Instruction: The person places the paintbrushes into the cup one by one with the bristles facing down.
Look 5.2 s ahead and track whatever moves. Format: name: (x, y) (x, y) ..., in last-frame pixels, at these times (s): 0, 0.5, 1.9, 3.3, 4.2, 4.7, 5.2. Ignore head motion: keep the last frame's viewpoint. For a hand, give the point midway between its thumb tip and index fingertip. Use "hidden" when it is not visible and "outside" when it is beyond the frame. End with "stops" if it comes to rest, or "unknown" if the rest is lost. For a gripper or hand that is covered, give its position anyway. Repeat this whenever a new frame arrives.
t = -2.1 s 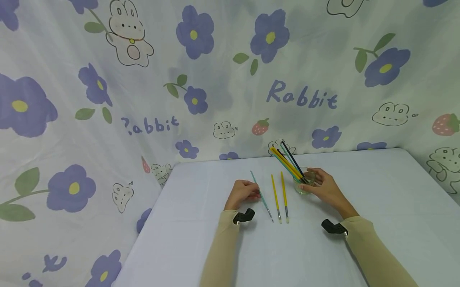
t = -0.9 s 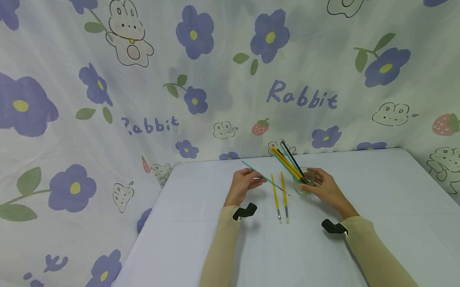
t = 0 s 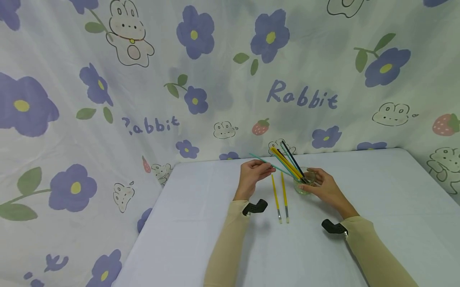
teal paintbrush: (277, 167) (282, 166) (290, 173) stops
yellow paintbrush: (276, 198) (276, 198) (276, 198) (276, 198) (277, 198) (271, 200) (262, 201)
left hand: (263, 164) (269, 164) (272, 170) (263, 183) (268, 190) (262, 193) (256, 195)

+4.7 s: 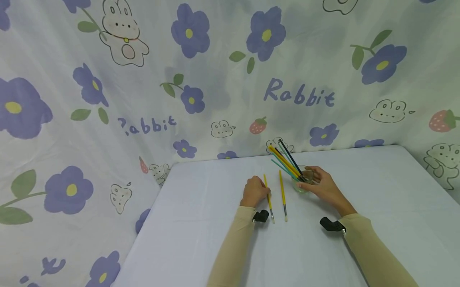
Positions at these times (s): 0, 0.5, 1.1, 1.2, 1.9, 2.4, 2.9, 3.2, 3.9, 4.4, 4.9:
yellow paintbrush: (269, 199) (260, 200) (262, 200) (262, 199) (267, 195) (270, 188) (272, 179) (273, 176) (276, 169) (279, 167) (282, 167)
left hand: (260, 192) (254, 194) (254, 192) (254, 192) (256, 185) (256, 180) (259, 175) (260, 172) (263, 167) (267, 164) (271, 164)

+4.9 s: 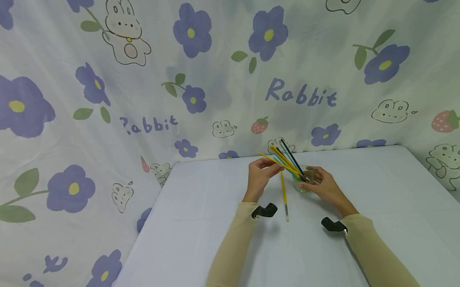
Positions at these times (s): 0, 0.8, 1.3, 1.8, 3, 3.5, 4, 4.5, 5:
left hand: (273, 163) (277, 165) (276, 168) (268, 170) (271, 183) (275, 187) (274, 192) (272, 195) (267, 188)

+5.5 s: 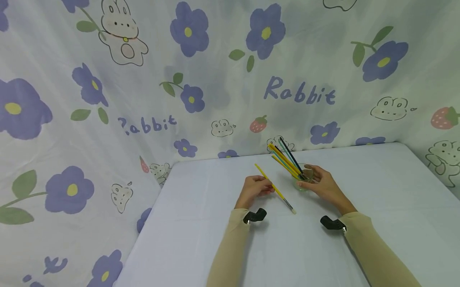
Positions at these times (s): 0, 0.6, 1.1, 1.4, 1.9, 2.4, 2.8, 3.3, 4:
yellow paintbrush: (275, 189) (274, 185) (273, 180) (272, 176) (273, 171) (274, 167) (279, 166) (283, 168) (287, 169)
left hand: (264, 183) (262, 181) (260, 176) (260, 172) (261, 168) (263, 165) (268, 164) (273, 166) (279, 169)

